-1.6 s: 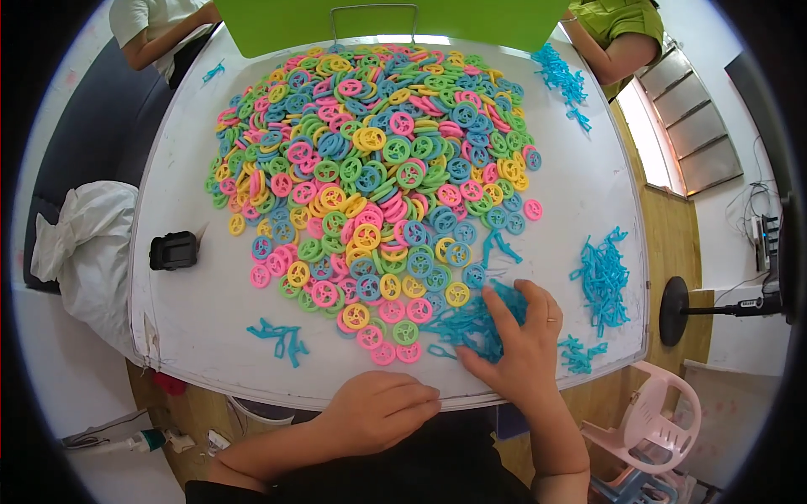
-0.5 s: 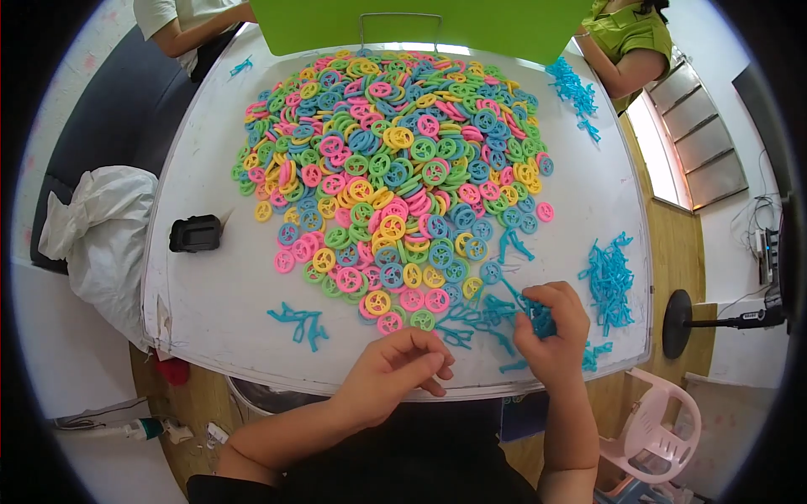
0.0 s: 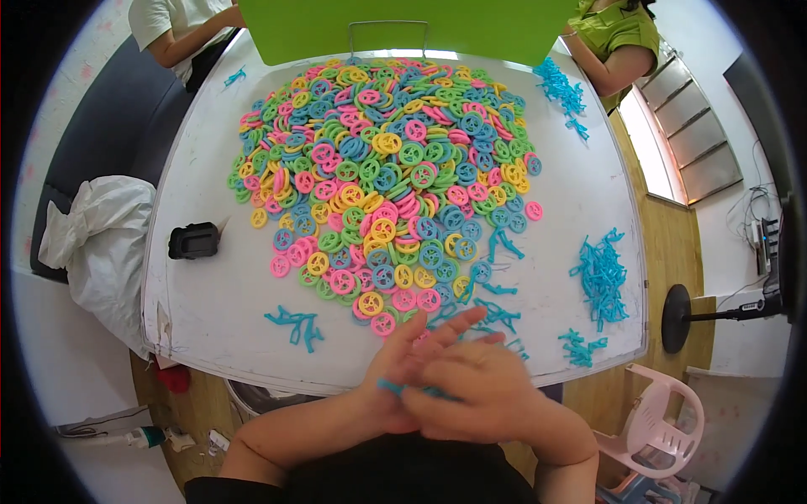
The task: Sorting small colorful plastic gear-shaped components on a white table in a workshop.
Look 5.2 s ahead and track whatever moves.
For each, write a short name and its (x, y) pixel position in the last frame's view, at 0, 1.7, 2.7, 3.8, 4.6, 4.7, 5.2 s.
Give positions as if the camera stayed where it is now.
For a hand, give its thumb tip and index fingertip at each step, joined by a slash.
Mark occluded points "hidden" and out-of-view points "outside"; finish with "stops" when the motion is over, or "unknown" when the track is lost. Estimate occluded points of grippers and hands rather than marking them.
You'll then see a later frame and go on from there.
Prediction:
bunch of blue plastic frames: (492, 312) (477, 312) (472, 315) (487, 327) (465, 327) (462, 328) (473, 323)
left hand: (432, 311)/(487, 317) (249, 347)/(246, 338) (374, 407)/(382, 402) (453, 362)/(467, 333) (408, 385)/(427, 376) (410, 389)/(428, 381) (420, 388)/(437, 381)
right hand: (426, 411)/(411, 393) (467, 325)/(506, 249) (449, 353)/(479, 282) (481, 355)/(497, 325) (454, 348)/(469, 319) (459, 347)/(467, 324) (478, 341)/(472, 324)

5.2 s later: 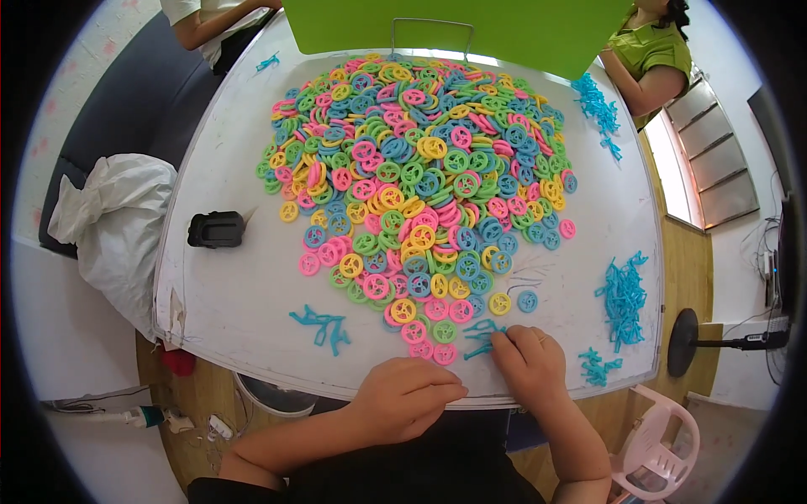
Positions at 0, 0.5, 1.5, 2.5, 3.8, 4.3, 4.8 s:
bunch of blue plastic frames: (502, 338) (482, 381) (460, 379) (415, 372) (416, 385) (431, 394) (437, 389)
left hand: (442, 398)/(462, 393) (459, 320)/(506, 324) (477, 332)/(496, 338) (406, 328)/(423, 346) (406, 344)/(425, 360) (425, 355)/(449, 366) (435, 351)/(464, 357)
right hand: (502, 354)/(498, 336) (495, 375)/(485, 362) (469, 389)/(463, 376) (523, 375)/(522, 350) (493, 352)/(490, 330) (506, 359)/(500, 343) (506, 346)/(505, 335)

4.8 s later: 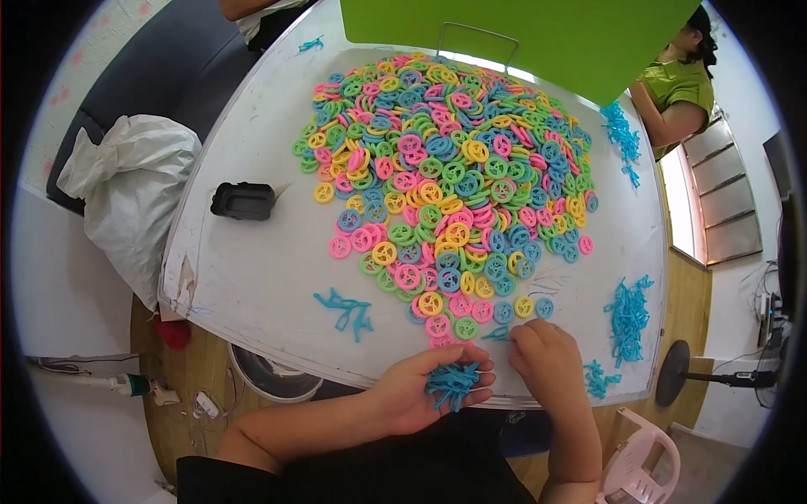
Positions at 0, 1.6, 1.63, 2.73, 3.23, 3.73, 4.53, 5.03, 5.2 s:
bunch of blue plastic frames: (451, 383) (461, 374) (462, 374) (451, 357) (365, 381) (244, 374) hidden hidden hidden
left hand: (454, 346)/(480, 354) (454, 336)/(481, 345) (455, 337)/(483, 347) (441, 314)/(466, 321) (343, 334)/(363, 341) (228, 362)/(232, 356) (168, 341)/(162, 340) (424, 371)/(444, 361) (433, 386)/(459, 370)
right hand: (518, 349)/(519, 338) (506, 379)/(513, 365) (496, 389)/(498, 373) (520, 370)/(527, 357) (523, 415)/(538, 381) (514, 359)/(515, 349) (534, 373)/(536, 363) (572, 308)/(576, 291) (555, 325)/(557, 301)

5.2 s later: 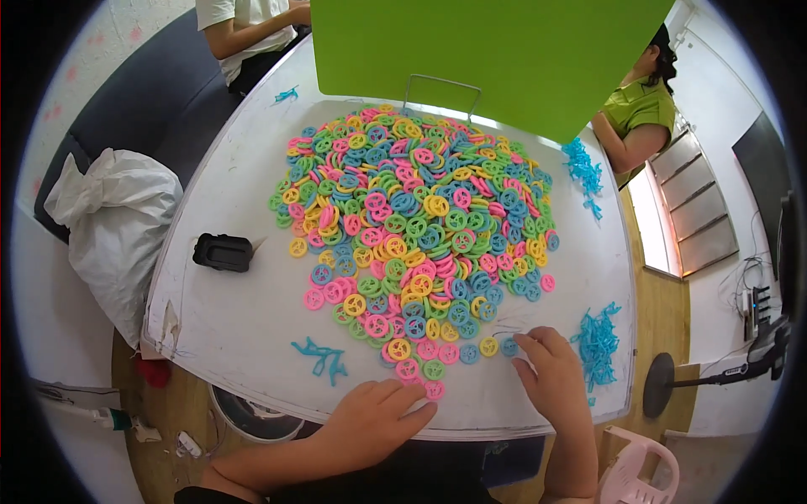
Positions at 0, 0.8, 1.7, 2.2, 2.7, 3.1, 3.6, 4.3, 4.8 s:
blue plastic wheel: (509, 346) (516, 321) (519, 307) stops
yellow plastic wheel: (489, 346) (492, 328) (504, 312) stops
green plastic wheel: (432, 369) (459, 347) (487, 329) (487, 329) (487, 329) (487, 329) (487, 329) hidden hidden
pink plastic wheel: hidden hidden (470, 366) (491, 350) stops
left hand: (408, 423)/(431, 408) (456, 404)/(476, 390) (405, 400)/(421, 380) (417, 394)/(434, 371) (405, 393)/(422, 381) (397, 387)/(413, 375) (401, 388)/(417, 373) (411, 386)/(428, 362) (419, 389)/(432, 367)
right hand: (522, 361)/(522, 339) (503, 346)/(500, 322) (472, 391)/(459, 368) (490, 382)/(482, 362) (534, 474)/(533, 463) (562, 488)/(551, 488) (497, 460)/(496, 450) (471, 371)/(466, 337) (471, 365)/(466, 350)

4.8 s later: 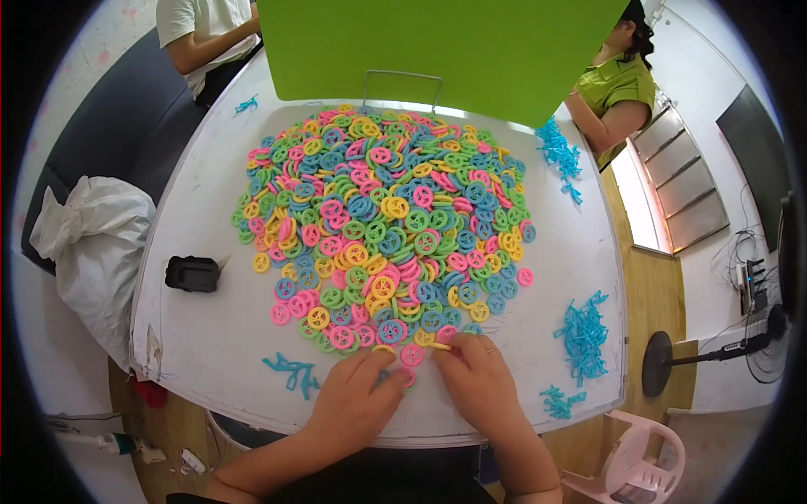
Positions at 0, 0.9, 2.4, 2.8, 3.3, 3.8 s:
small cluster of blue plastic frames: (294, 373) (294, 373) (276, 358) stops
blue toy handlebar fork: hidden hidden (587, 350) (562, 337) (551, 349) (431, 430)
left hand: (395, 396)/(405, 374) (287, 392)/(295, 379) (283, 391)/(287, 371) (302, 397)/(312, 386) (341, 416)/(357, 407) (416, 442)/(426, 421)
right hand: (448, 368)/(441, 354) (467, 394)/(460, 383) (583, 348)/(588, 341) (570, 351)/(576, 346) (561, 364)/(560, 362) (443, 428)/(441, 415)

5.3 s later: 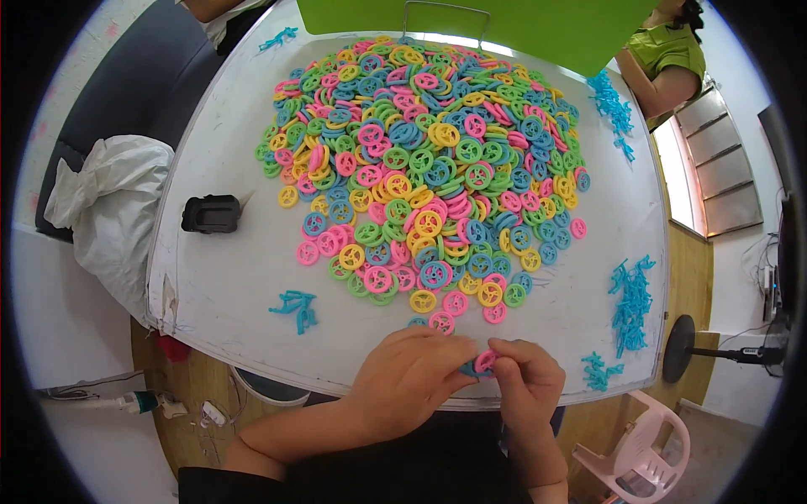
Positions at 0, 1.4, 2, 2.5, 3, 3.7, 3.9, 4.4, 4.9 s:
pink plastic wheel: (485, 362) (472, 376) (469, 364) (423, 386) (449, 377) (476, 383) (476, 384) (480, 387) (500, 405)
pink plastic wheel: (441, 324) (441, 324) (441, 324) (441, 324) (443, 324) (476, 344) (479, 350) (483, 349) (481, 364)
blue toy bicycle frame: (465, 368) (449, 375) (437, 351) (408, 357) (425, 352) (456, 352) (459, 356) (473, 366) (472, 370)
blue toy handlebar fork: (477, 370) (461, 377) (452, 364) (413, 377) (437, 368) (463, 374) (465, 376) (473, 382) (493, 407)
left hand: (463, 377)/(473, 347) (442, 388)/(463, 365) (432, 353)/(436, 342) (402, 353)/(414, 339) (416, 358)/(424, 336) (449, 362)/(454, 346) (452, 366)/(456, 349) (459, 373)/(461, 355) (457, 379)/(458, 366)
right hand: (493, 362)/(497, 337) (502, 343)/(507, 319) (492, 339)/(503, 324) (468, 347)/(452, 319) (459, 342)/(446, 322) (474, 338)/(474, 337) (480, 340)/(478, 341) (486, 339)/(484, 343) (477, 369)/(482, 339)

